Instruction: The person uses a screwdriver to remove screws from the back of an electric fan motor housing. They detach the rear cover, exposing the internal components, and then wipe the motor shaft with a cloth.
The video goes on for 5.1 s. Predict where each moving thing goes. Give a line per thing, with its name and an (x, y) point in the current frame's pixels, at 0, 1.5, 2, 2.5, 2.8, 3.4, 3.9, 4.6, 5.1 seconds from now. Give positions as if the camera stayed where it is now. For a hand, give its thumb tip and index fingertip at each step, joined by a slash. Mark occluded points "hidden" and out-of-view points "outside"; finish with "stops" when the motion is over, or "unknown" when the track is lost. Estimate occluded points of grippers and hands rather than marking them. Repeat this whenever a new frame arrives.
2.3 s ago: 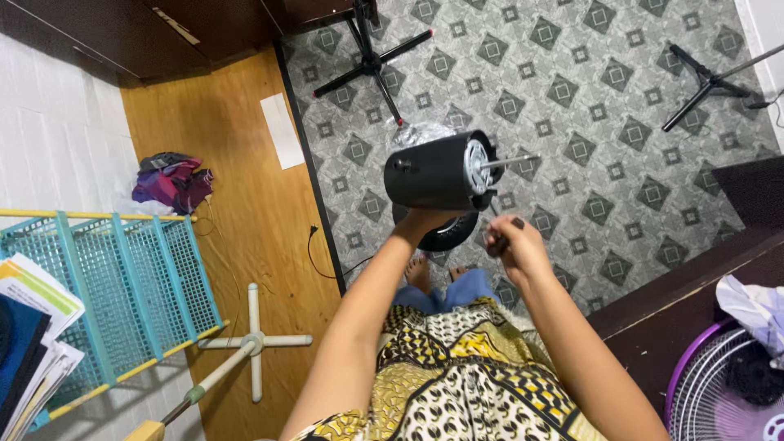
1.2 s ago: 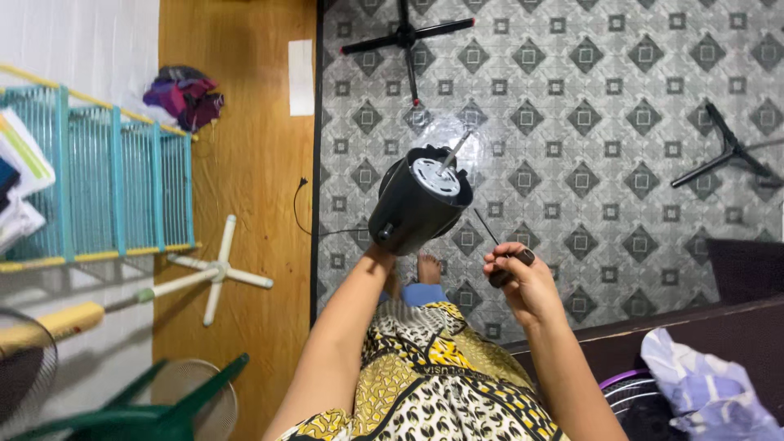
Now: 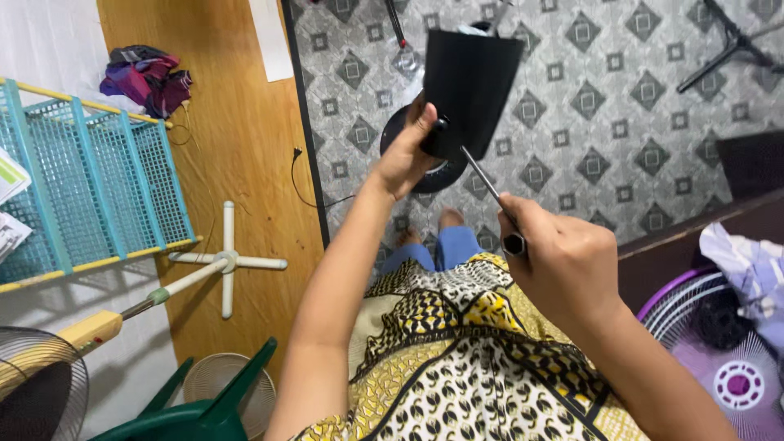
black fan motor housing on stand: (468, 93) (427, 116) (471, 130) (532, 61) (519, 67) (525, 58) (517, 64) (508, 65) (504, 64)
T-handle screwdriver: (505, 214) (577, 208) (613, 183) (607, 192) (596, 181) (585, 159) (555, 144) (556, 148) (545, 134)
left hand: (427, 105)/(442, 88) (432, 95)/(438, 89) (440, 114)/(440, 108) (498, 129)/(508, 104) (539, 121)/(541, 104) (526, 113)/(530, 98) (519, 123)/(527, 104) (515, 128)/(522, 106) (511, 127)/(522, 105)
right hand: (505, 215)/(509, 199) (566, 212)/(562, 203) (607, 178)/(604, 164) (600, 187)/(595, 176) (591, 177)/(588, 166) (582, 165)/(585, 150) (550, 175)/(568, 153) (548, 152)/(557, 151) (574, 159)/(579, 144)

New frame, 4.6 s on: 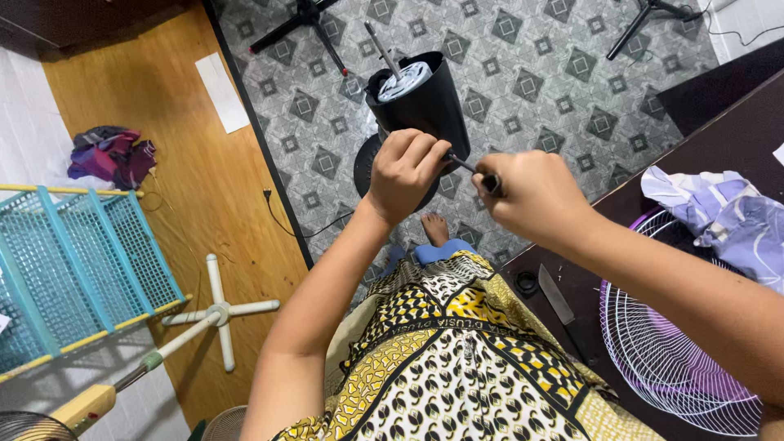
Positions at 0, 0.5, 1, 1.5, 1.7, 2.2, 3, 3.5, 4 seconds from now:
T-handle screwdriver: (481, 176) (468, 165) (487, 171) (499, 165) (492, 179) (470, 179) (493, 173) (497, 178) (500, 182)
right hand: (474, 181)/(483, 178) (500, 184)/(501, 169) (503, 185)/(481, 137) (491, 150)/(542, 86) (492, 162)/(532, 107) (482, 193)/(469, 151) (485, 215)/(482, 183) (521, 187)/(498, 163) (492, 196)/(506, 174)

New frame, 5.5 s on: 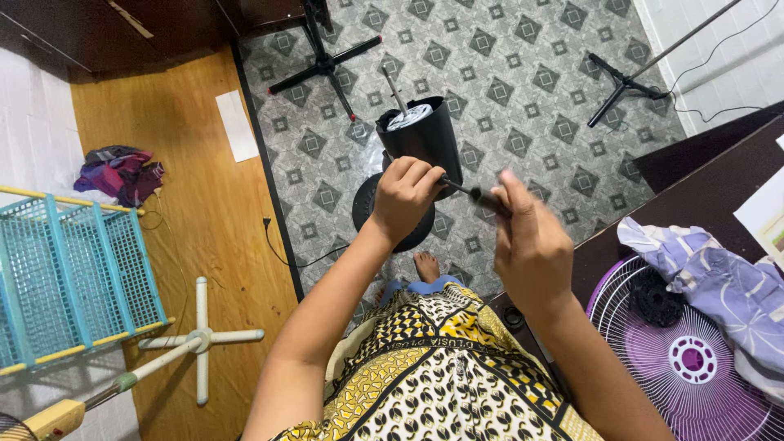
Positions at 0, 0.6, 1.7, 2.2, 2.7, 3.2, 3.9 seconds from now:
right hand: (501, 210)/(498, 184) (491, 210)/(489, 195) (500, 201)/(494, 186) (492, 219)/(483, 190) (502, 210)/(477, 195) (492, 212)/(486, 183) (497, 209)/(482, 187)

